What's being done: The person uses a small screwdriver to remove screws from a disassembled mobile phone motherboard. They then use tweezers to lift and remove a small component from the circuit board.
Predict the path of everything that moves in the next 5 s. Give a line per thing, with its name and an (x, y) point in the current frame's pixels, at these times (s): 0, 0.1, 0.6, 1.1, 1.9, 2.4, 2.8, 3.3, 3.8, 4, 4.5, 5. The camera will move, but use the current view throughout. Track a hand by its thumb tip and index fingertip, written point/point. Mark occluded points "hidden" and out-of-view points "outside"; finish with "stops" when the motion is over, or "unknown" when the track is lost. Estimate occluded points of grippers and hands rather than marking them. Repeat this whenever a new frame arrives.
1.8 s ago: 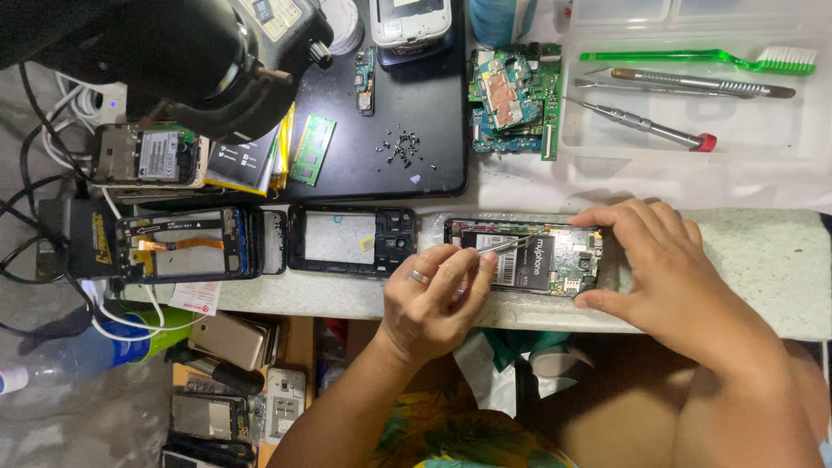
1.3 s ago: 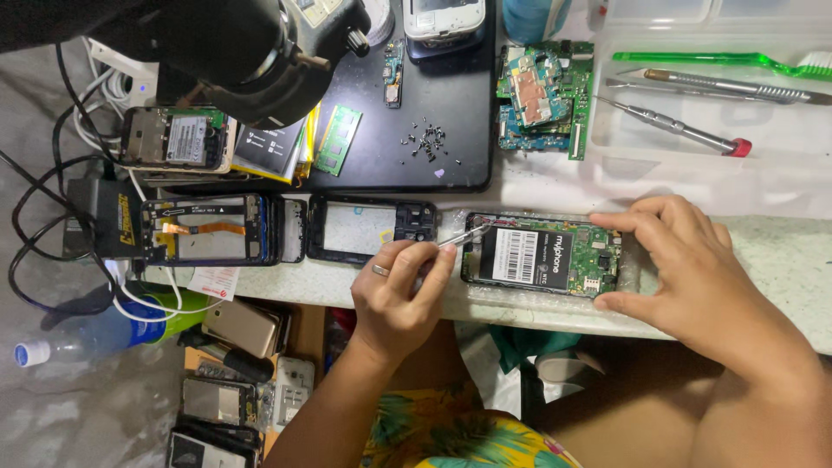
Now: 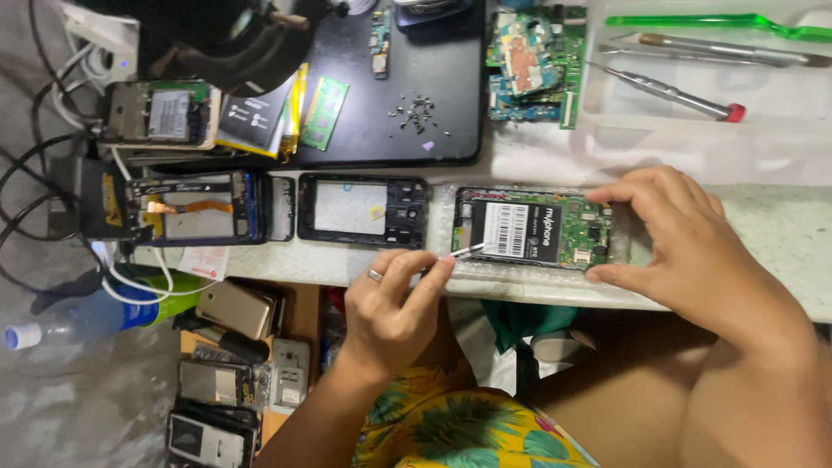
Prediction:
metal curved tweezers: (455, 255) (476, 266) (527, 274) (532, 275) (622, 124) (739, 71) stops
small screwdriver with red cap: (676, 96) (676, 96) (676, 96) (676, 96) (676, 96) (695, 104) (650, 126) (556, 244) (567, 240) (583, 256) (585, 250) (580, 256)
left hand: (428, 274)/(449, 256) (449, 282)/(470, 264) (501, 300)/(522, 275) (506, 296)/(525, 281) (548, 151)/(597, 115) (665, 85)/(676, 83) (628, 150)/(656, 90) (555, 256)/(543, 234) (563, 251)/(561, 232) (562, 277)/(596, 260) (570, 266)/(595, 255) (579, 273)/(580, 257)
right hand: (596, 278)/(601, 201) (595, 280)/(598, 201) (600, 277)/(597, 196) (600, 274)/(596, 196) (599, 275)/(598, 193) (598, 276)/(595, 198) (593, 272)/(605, 189) (583, 265)/(585, 185) (582, 265)/(584, 187) (583, 260)/(585, 185) (582, 260)/(583, 188) (591, 271)/(578, 186)

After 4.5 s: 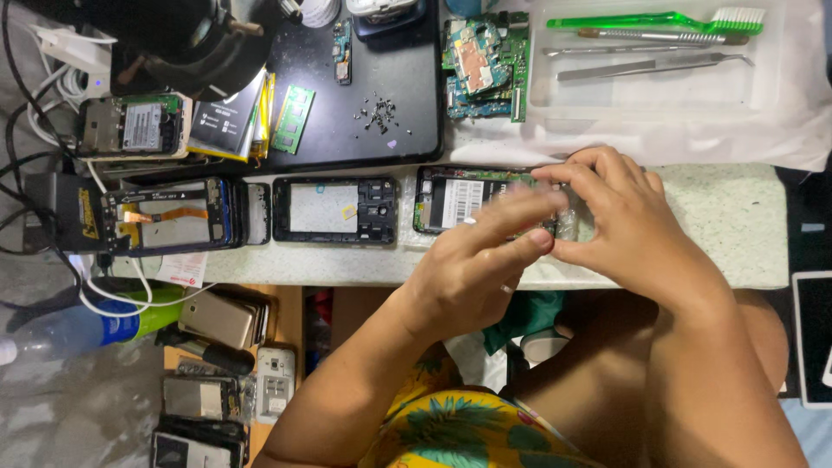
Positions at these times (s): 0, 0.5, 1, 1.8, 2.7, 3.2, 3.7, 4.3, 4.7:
small screwdriver with red cap: (539, 229) (535, 234) (518, 229) (500, 250) (514, 194) (536, 186) (585, 171) (558, 140) (435, 185)
left hand: (530, 248)/(546, 231) (538, 253)/(532, 233) (521, 242)/(506, 217) (517, 255)/(495, 246) (527, 196)/(503, 183) (540, 191)/(543, 164) (589, 179)/(605, 142) (567, 160)/(560, 115) (475, 200)/(403, 172)
right hand: (545, 245)/(540, 177) (554, 254)/(537, 176) (549, 247)/(541, 177) (549, 251)/(546, 166) (554, 252)/(553, 172) (553, 251)/(554, 173) (552, 254)/(556, 191) (554, 251)/(558, 173) (552, 252)/(544, 170)

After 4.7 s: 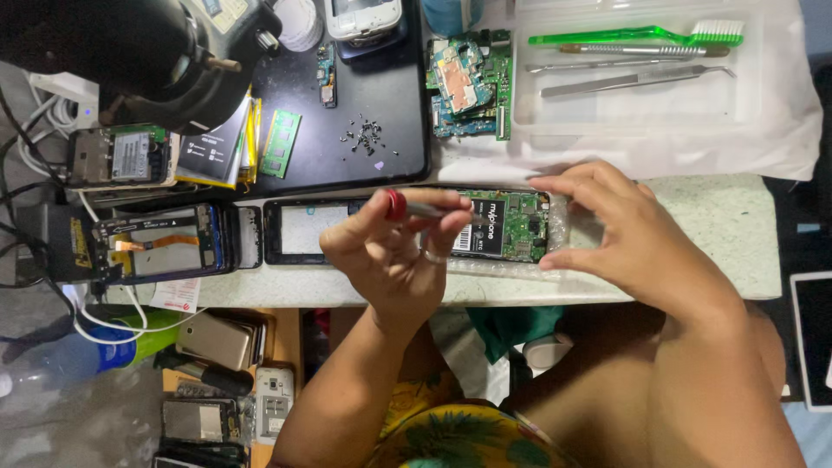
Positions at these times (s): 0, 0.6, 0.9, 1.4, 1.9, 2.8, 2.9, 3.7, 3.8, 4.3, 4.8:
metal curved tweezers: (633, 81) (633, 81) (633, 81) (633, 81) (633, 81) (633, 81) (633, 81) (633, 81) (661, 78) (500, 193) (495, 298)
small screwdriver with red cap: (419, 209) (429, 241) (435, 238) (443, 279) (463, 315) (456, 262) (456, 234) (620, 119) stops
left hand: (459, 223)/(384, 201) (461, 246)/(405, 234) (462, 245)/(409, 233) (480, 277)/(441, 255) (470, 321)/(477, 299) (487, 258)/(450, 253) (488, 226)/(445, 221) (619, 68)/(622, 64) (627, 65)/(630, 61) (483, 216)/(496, 171) (488, 316)/(493, 288)
right hand: (541, 268)/(531, 186) (553, 235)/(541, 189) (545, 238)/(540, 191) (551, 241)/(538, 192) (550, 239)/(537, 194) (550, 237)/(537, 193) (551, 236)/(540, 195) (555, 231)/(548, 195) (554, 232)/(550, 197) (553, 235)/(546, 192) (533, 289)/(531, 271)

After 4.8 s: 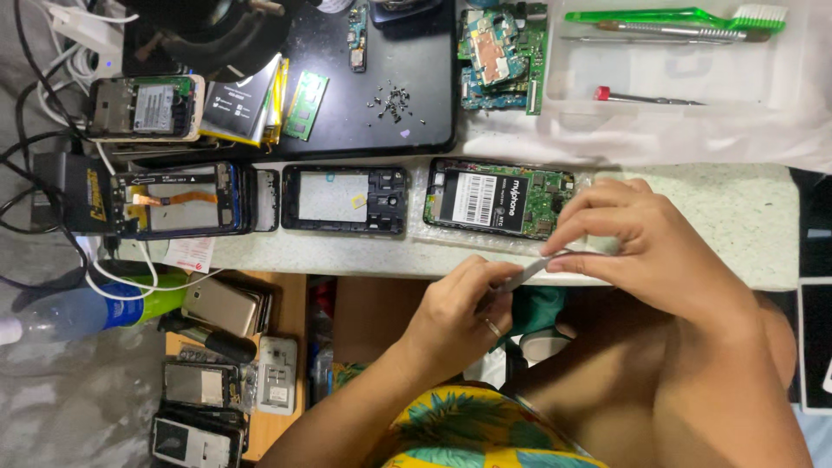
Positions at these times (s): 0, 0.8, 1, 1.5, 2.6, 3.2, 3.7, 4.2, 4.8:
metal curved tweezers: (523, 276) (512, 263) (516, 262) (517, 260) (681, 81) (692, 47) stops
small screwdriver with red cap: (641, 97) (641, 97) (641, 97) (641, 97) (641, 97) (705, 87) (644, 46) (521, 195) (562, 224)
left hand: (505, 297)/(514, 268) (479, 295)/(514, 267) (480, 297)/(516, 265) (486, 292)/(515, 265) (606, 118)/(669, 86) (682, 49)/(676, 44) (633, 66)/(620, 46) (499, 206)/(468, 177) (542, 228)/(534, 213)
right hand: (555, 271)/(554, 253) (567, 249)/(568, 165) (567, 247)/(569, 168) (564, 246)/(568, 170) (569, 245)/(576, 172) (571, 247)/(576, 168) (569, 246)/(574, 167) (556, 248)/(559, 198) (558, 243)/(557, 226)

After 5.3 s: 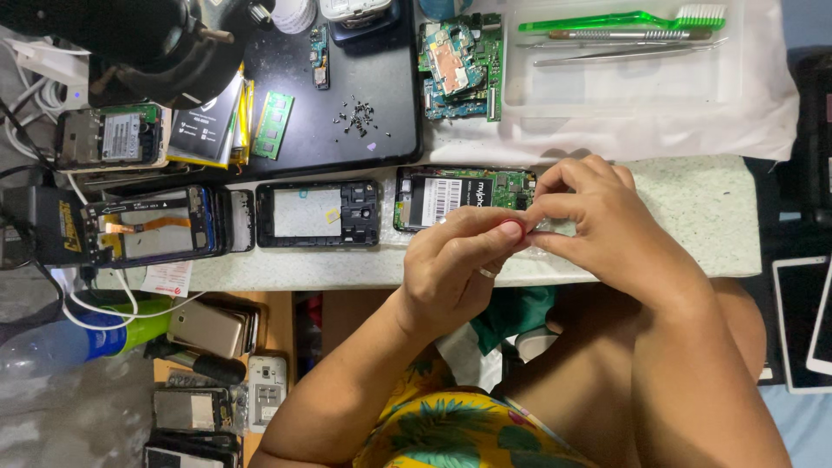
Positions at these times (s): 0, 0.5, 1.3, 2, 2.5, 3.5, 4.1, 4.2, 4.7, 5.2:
small screwdriver with red cap: (517, 229) (560, 236) (548, 224) (547, 224) (547, 235) (549, 257) (523, 248) (496, 245) (476, 250) (421, 235)
left hand: (509, 238)/(514, 221) (529, 258)/(549, 241) (550, 260)/(548, 230) (551, 256)/(551, 225) (534, 257)/(544, 235) (539, 272)/(564, 258) (515, 267)/(522, 252) (508, 254)/(496, 246) (500, 260)/(472, 249) (458, 243)/(411, 235)
right hand: (532, 244)/(529, 226) (546, 241)/(526, 218) (538, 252)/(532, 221) (543, 244)/(537, 221) (545, 244)/(530, 221) (545, 251)/(536, 238) (533, 253)/(538, 236) (534, 255)/(534, 240) stops

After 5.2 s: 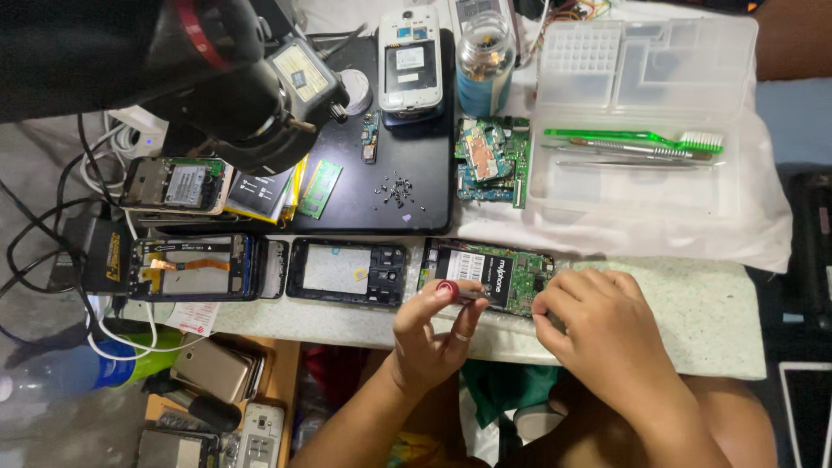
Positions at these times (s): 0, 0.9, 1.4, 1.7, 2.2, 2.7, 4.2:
small screwdriver with red cap: (458, 292) (452, 293) (434, 281) (449, 297) (453, 305) (455, 303) (446, 299)
left hand: (480, 303)/(444, 291) (479, 302)/(434, 291) (462, 296)/(416, 281) (475, 301)/(428, 295) (475, 305)/(448, 305) (473, 304)/(444, 303) (456, 297)/(421, 287)
right hand: (538, 318)/(547, 314) (406, 194)/(416, 191) (544, 281)/(542, 241) (535, 331)/(524, 240) (541, 321)/(519, 250) (542, 319)/(523, 265) (543, 316)/(576, 246)

